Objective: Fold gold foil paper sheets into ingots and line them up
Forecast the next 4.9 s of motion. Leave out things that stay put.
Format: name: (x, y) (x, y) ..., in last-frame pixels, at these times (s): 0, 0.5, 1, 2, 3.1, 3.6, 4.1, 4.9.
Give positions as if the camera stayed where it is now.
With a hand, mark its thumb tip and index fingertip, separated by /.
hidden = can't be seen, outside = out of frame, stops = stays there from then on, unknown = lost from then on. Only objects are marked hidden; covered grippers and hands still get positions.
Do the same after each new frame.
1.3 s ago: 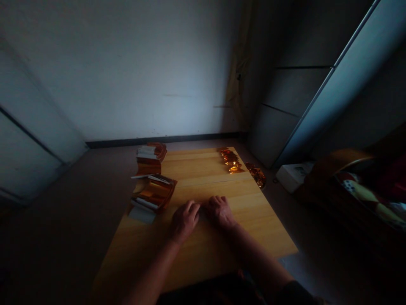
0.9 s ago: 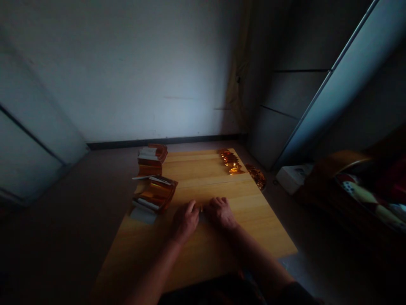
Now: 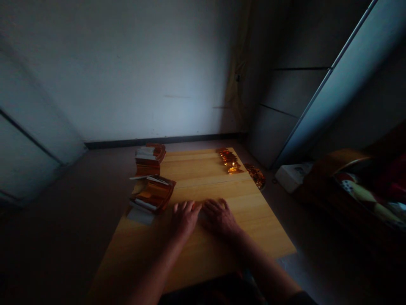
gold foil paper sheet: (201, 212) (205, 211) (205, 205) (206, 204) (205, 205) (205, 203) stops
right hand: (204, 222)/(201, 207) (214, 216)/(209, 211) (212, 209)/(208, 204) (210, 215)/(207, 212) (211, 214)/(207, 213) (210, 202)/(208, 197) (212, 199)/(212, 200) (207, 204)/(203, 201)

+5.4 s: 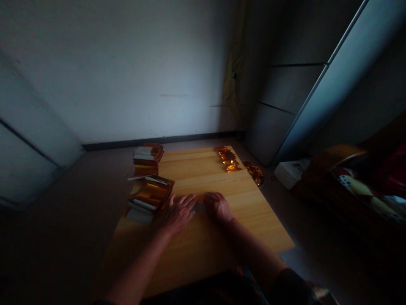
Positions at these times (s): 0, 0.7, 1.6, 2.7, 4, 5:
left hand: (192, 210)/(199, 200) (191, 207)/(192, 195) (196, 210)/(199, 203) (199, 210)/(199, 213) (198, 214)/(201, 213) (198, 217)/(200, 214)
right hand: (207, 203)/(203, 203) (206, 203)/(202, 202) (208, 211)/(205, 205) (206, 204)/(206, 204) (209, 202)/(206, 202) (210, 202)/(205, 203)

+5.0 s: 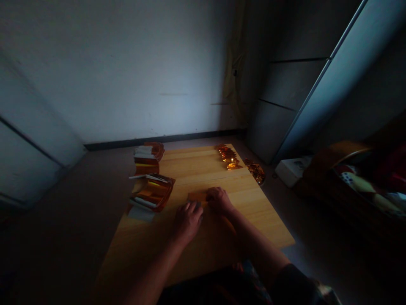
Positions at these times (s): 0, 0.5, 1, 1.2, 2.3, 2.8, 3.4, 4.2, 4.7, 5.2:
left hand: (199, 215)/(201, 212) (193, 201)/(195, 202) (194, 212)/(198, 206) (196, 211)/(198, 206) (195, 206)/(197, 209) (193, 208)/(198, 207) (189, 216)/(198, 209) (192, 218)/(196, 213) (192, 219)/(198, 208) (194, 218)/(199, 210)
right hand: (210, 200)/(206, 201) (201, 210)/(201, 211) (205, 207)/(201, 204) (206, 206)/(201, 200) (204, 206)/(200, 202) (200, 207)/(199, 206) (199, 204)/(200, 205) (199, 200)/(199, 201) stops

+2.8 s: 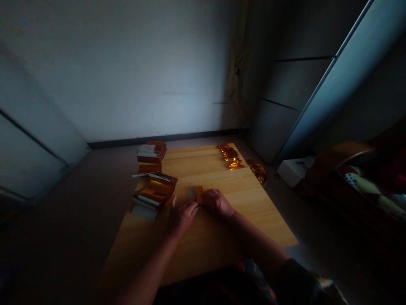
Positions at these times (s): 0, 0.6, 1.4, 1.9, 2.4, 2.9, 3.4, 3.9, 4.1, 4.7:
left hand: (195, 207)/(199, 206) (191, 215)/(200, 208) (194, 217)/(198, 211) (194, 218)/(200, 207) (196, 217)/(201, 209) (196, 216)/(201, 210) (195, 216)/(201, 209) (195, 217)/(200, 210) (195, 216)/(200, 212) (197, 209)/(201, 208)
right hand: (202, 206)/(200, 205) (201, 203)/(202, 204) (200, 200)/(201, 200) (200, 200)/(201, 200) (201, 199)/(201, 198) (202, 199)/(203, 199) (208, 198)/(205, 198) (201, 204)/(202, 200) (204, 203)/(202, 200) (204, 195)/(202, 195)

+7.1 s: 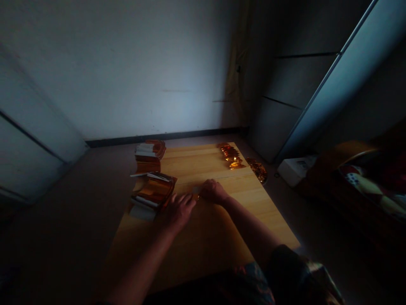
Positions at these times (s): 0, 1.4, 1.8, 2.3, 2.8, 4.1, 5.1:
right hand: (201, 193)/(202, 192) (203, 192)/(203, 190) (204, 193)/(203, 191) (200, 195)/(195, 197) (199, 198)/(196, 197) (203, 198)/(199, 197) (204, 206)/(201, 203)

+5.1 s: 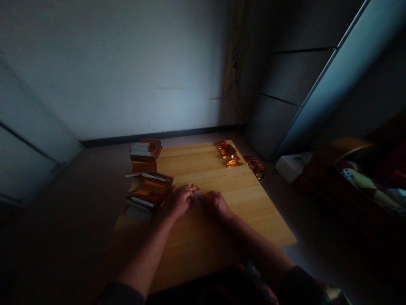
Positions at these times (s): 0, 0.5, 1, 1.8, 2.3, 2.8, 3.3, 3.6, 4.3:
left hand: (188, 198)/(194, 202) (192, 200)/(194, 200) (194, 200)/(197, 194) (193, 200)/(195, 200) (194, 198)/(197, 194) (193, 197)/(195, 196) (193, 198)/(194, 198) (194, 198)/(197, 194) (192, 200)/(196, 194)
right hand: (202, 204)/(198, 202) (198, 201)/(197, 201) (200, 199)/(195, 200) (197, 199)/(196, 198) (198, 195)/(199, 195) (200, 195)/(199, 195) (198, 197)/(200, 195) (201, 193)/(200, 194) (197, 200)/(199, 195)

